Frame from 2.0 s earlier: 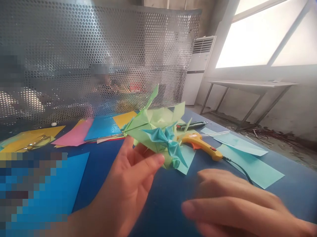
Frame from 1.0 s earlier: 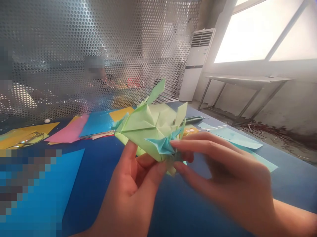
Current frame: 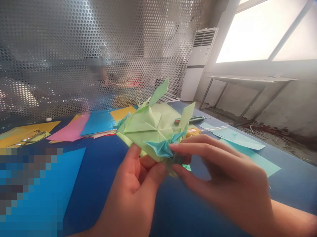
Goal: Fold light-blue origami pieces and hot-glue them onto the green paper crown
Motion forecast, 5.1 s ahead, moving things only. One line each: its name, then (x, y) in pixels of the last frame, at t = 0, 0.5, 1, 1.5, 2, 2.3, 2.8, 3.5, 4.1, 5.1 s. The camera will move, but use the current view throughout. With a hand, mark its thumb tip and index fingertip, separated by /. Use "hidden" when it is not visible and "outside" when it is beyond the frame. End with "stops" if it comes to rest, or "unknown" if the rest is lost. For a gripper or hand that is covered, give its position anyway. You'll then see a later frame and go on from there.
green paper crown with light-blue origami pieces: (154, 128) (154, 129) (153, 129) (152, 130) (152, 130) (152, 130) (152, 130) (160, 123) (159, 122) (147, 118)
left hand: (171, 148)/(152, 125) (183, 148)/(161, 125) (182, 148)/(159, 126) (182, 148)/(160, 126) (181, 149)/(160, 129) (183, 151)/(161, 130) (170, 154)/(161, 134) (174, 156)/(156, 134) (176, 162)/(154, 154) (162, 148)/(147, 133)
right hand: (175, 160)/(170, 152) (174, 161)/(168, 153) (176, 162)/(170, 154) (173, 162)/(168, 154) (173, 162)/(169, 154) (173, 162)/(169, 154) (173, 163)/(169, 157) (194, 160)/(205, 161) (187, 160)/(194, 160) (191, 130)/(220, 152)

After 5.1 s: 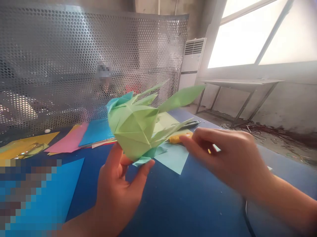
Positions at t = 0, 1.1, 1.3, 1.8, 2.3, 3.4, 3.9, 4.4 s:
green paper crown with light-blue origami pieces: (140, 128) (142, 130) (135, 127) (133, 129) (134, 129) (134, 129) (136, 128) (131, 131)
yellow hot glue gun: (181, 138) (187, 128) (189, 120) (185, 116) (178, 128) (179, 130) (181, 129) (189, 119)
left hand: (153, 156)/(140, 142) (143, 154)/(140, 152) (137, 150)/(134, 146) (133, 147)/(129, 143) (137, 149)/(134, 147) (139, 151)/(136, 148) (139, 151)/(135, 149) (136, 148)/(132, 144)
right hand: (179, 137)/(205, 157) (184, 136)/(184, 136) (183, 125)/(183, 124) (176, 127)/(178, 126) (170, 137)/(181, 136) (177, 142)/(182, 140) (178, 141)/(185, 139) (181, 128)/(193, 129)

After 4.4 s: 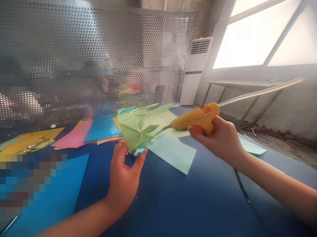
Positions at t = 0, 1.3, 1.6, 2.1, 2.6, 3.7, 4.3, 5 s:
green paper crown with light-blue origami pieces: (139, 128) (143, 137) (143, 137) (148, 137) (157, 139) (161, 138) (163, 137) (158, 133)
yellow hot glue gun: (200, 118) (186, 129) (185, 130) (192, 132) stops
left hand: (144, 146)/(139, 142) (154, 160)/(155, 153) (154, 161)/(155, 147) (155, 163)/(156, 151) (157, 168)/(158, 156) (159, 164)/(161, 161) (161, 164)/(162, 167) (153, 152)/(149, 153)
right hand: (190, 128)/(203, 129) (186, 129)/(187, 125) (186, 131)/(187, 127) (174, 154)/(166, 149) (163, 168)/(160, 159) (167, 160)/(163, 158) (169, 158)/(168, 158) (171, 152)/(171, 149)

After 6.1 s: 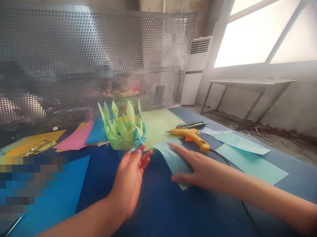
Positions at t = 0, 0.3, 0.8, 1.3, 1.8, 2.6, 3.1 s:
green paper crown with light-blue origami pieces: (123, 130) (123, 133) (123, 133) (123, 133) (123, 133) (123, 133) (126, 137)
light-blue square paper sheet: (173, 161) (171, 153) (172, 150) (179, 157) (168, 164) (186, 143) (155, 190)
left hand: (139, 144)/(140, 144) (150, 156)/(149, 149) (165, 166)/(158, 161) (153, 164)/(141, 152) (145, 155)/(153, 152) (141, 154)/(142, 128) (119, 144)/(119, 133)
right hand: (171, 176)/(169, 143) (175, 164)/(167, 160) (191, 150)/(185, 157) (205, 162)/(197, 169) (197, 178)/(180, 181) (209, 135)/(196, 133) (191, 167)/(185, 177)

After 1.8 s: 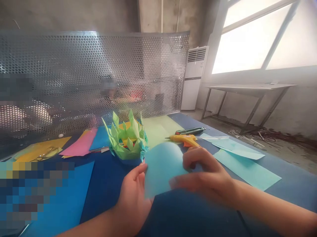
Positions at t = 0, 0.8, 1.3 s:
light-blue square paper sheet: (163, 168) (176, 149) (152, 189)
left hand: (144, 161)/(152, 158) (141, 159)/(141, 136) (121, 150)/(121, 140)
right hand: (185, 178)/(171, 181) (196, 142)/(185, 141) (181, 170)/(176, 177)

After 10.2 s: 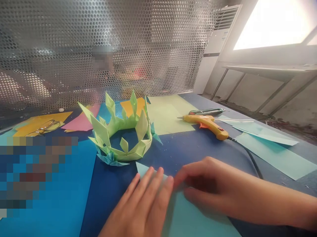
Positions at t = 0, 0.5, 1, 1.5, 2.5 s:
light-blue square paper sheet: (186, 214) (171, 204) (167, 195) stops
right hand: (182, 195)/(171, 193) outside/(189, 223) (186, 190)/(184, 204) (178, 184)/(165, 189) (176, 180)/(169, 190)

